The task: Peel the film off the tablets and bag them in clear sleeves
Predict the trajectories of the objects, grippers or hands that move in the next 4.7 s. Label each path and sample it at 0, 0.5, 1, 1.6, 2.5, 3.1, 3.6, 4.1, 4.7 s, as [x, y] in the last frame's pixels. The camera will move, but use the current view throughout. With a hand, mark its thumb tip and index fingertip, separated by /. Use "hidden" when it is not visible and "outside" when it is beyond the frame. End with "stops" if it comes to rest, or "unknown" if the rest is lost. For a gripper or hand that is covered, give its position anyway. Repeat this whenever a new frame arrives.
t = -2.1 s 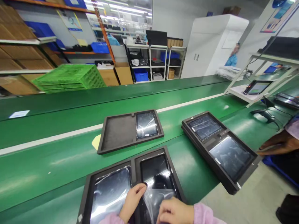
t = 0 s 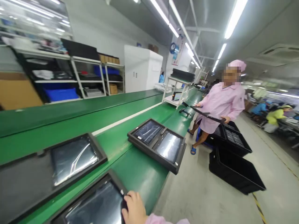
dark tablet in clear film: [96, 210] outside outside outside outside outside outside outside outside

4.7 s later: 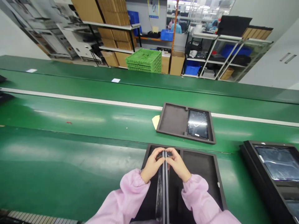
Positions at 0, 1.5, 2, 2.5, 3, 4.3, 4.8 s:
dark tablet in clear film: [164, 185] [164, 193] [164, 192] [167, 196] [166, 183] [175, 173] [175, 165]
dark tablet in clear film: [167, 185] [167, 193] [167, 192] [171, 196] [169, 183] [181, 172] [183, 162]
left hand: [163, 158]/[165, 151] [164, 165]/[166, 150] [164, 165]/[162, 151] [160, 173]/[165, 159] [161, 148]/[168, 149] [162, 147]/[167, 150] [162, 144]/[165, 146]
right hand: [165, 159]/[165, 152] [166, 164]/[165, 151] [166, 164]/[167, 151] [173, 167]/[173, 153] [169, 144]/[167, 139] [171, 145]/[169, 142] [191, 163]/[186, 164]

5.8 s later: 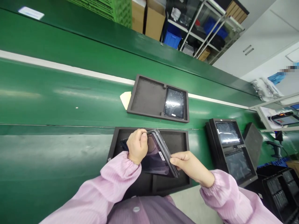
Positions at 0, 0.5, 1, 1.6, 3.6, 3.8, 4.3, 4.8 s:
dark tablet in clear film: [155, 154] [153, 160] [150, 161] [149, 170] outside outside outside outside
dark tablet in clear film: [166, 152] [163, 158] [159, 156] [156, 167] outside outside outside outside
left hand: [143, 133]/[147, 135] [139, 136]/[144, 137] [135, 137]/[141, 137] [129, 142]/[137, 141] unknown
right hand: [169, 158]/[174, 168] [165, 166]/[170, 173] [164, 174]/[163, 173] [156, 165]/[155, 172] outside outside outside outside

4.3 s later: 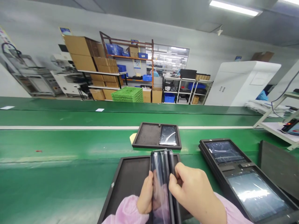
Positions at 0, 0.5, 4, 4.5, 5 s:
dark tablet in clear film: [172, 187] [172, 184] [165, 175] [167, 176] [168, 185]
right hand: [176, 174]/[181, 182] [175, 165]/[175, 179] [175, 173]/[179, 182] unknown

